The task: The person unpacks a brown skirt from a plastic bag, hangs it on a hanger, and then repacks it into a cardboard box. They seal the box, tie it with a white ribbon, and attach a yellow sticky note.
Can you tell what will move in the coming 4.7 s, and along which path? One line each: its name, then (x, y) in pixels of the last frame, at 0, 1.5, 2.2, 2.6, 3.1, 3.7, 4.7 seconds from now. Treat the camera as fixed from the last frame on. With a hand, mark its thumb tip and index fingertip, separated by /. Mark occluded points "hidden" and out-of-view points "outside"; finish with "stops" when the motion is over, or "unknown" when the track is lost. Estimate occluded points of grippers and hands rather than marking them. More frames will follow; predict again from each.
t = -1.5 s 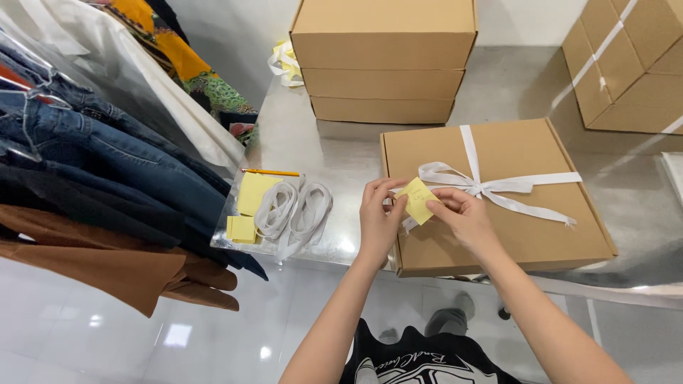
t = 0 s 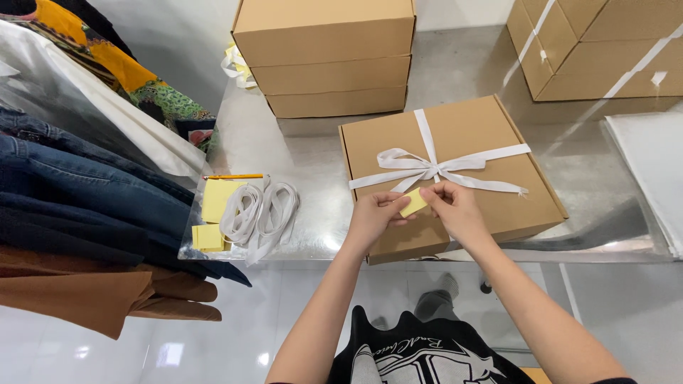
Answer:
small yellow sticky note: (413, 202) (308, 206) (224, 235) (204, 227) (217, 203) hidden (223, 198)
left hand: (412, 198)/(409, 196) (297, 201)/(298, 202) (226, 240)/(226, 250) (201, 223)/(198, 223) (219, 204)/(214, 199) (229, 179)/(229, 173) (428, 196)/(418, 176)
right hand: (423, 191)/(425, 196) (304, 191)/(306, 194) (223, 225)/(226, 221) (203, 211)/(203, 209) (264, 185)/(262, 184) (318, 180)/(315, 177) (451, 205)/(459, 181)

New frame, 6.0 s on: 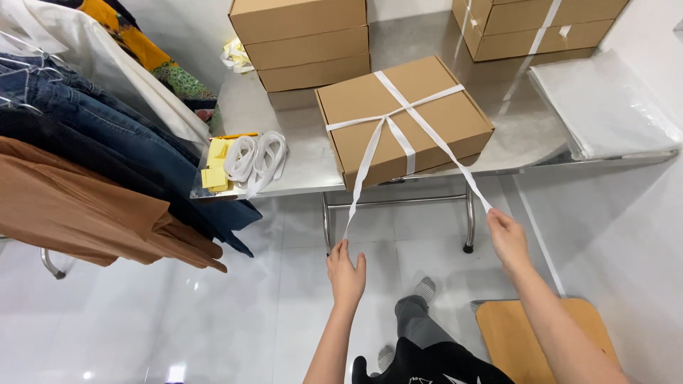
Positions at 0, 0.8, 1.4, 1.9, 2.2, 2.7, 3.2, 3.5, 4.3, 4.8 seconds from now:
long white ribbon: (397, 113) (399, 111) (398, 114) (399, 115) (413, 142) (416, 151) (412, 107) (412, 93) (419, 80) (384, 92)
left hand: (360, 255)/(347, 242) (372, 189)/(375, 182) (377, 149)/(388, 139) (388, 199)/(393, 185) (416, 231)/(422, 225) (363, 227)/(368, 222) (363, 212)/(373, 208) (372, 157)/(383, 155) (404, 86)/(405, 89) (320, 68)/(322, 73)
right hand: (491, 214)/(490, 210) (418, 154)/(421, 142) (392, 133)/(399, 135) (405, 184)/(403, 182) (410, 268)/(410, 275) (423, 283)/(423, 279) (426, 235)/(422, 233) (439, 145)/(434, 142) (420, 86)/(413, 90) (419, 91)/(414, 95)

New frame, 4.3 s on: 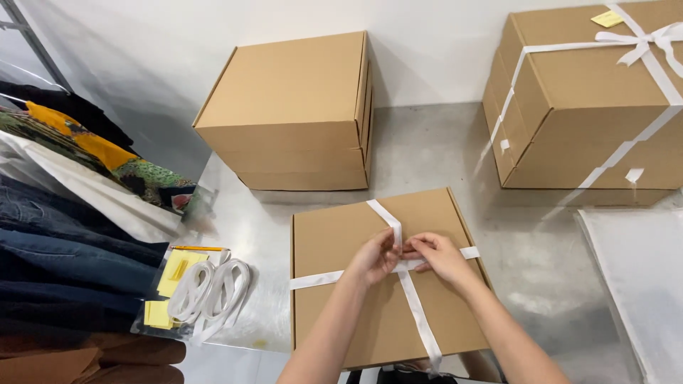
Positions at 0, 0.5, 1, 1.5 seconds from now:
long white ribbon: (401, 261) (352, 271) (296, 280) (344, 277)
left hand: (394, 229)/(396, 232) (286, 202)/(288, 207) (203, 223)/(204, 219) (274, 274)/(272, 265)

